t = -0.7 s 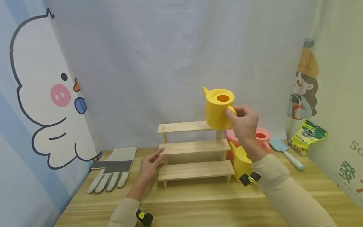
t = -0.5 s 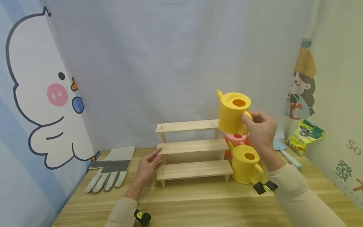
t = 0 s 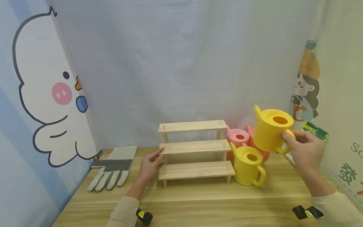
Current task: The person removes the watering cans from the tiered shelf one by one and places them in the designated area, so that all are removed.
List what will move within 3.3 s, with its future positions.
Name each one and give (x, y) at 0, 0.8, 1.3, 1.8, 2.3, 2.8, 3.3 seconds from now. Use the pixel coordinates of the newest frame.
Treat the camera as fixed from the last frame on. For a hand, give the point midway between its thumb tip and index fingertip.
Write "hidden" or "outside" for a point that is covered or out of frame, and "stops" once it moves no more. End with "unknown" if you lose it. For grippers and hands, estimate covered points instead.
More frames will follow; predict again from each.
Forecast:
yellow watering can: (272, 131) (280, 151) (278, 157) (277, 162) (276, 166) stops
right hand: (276, 132) (284, 152) (279, 158) (278, 164) (278, 168) stops

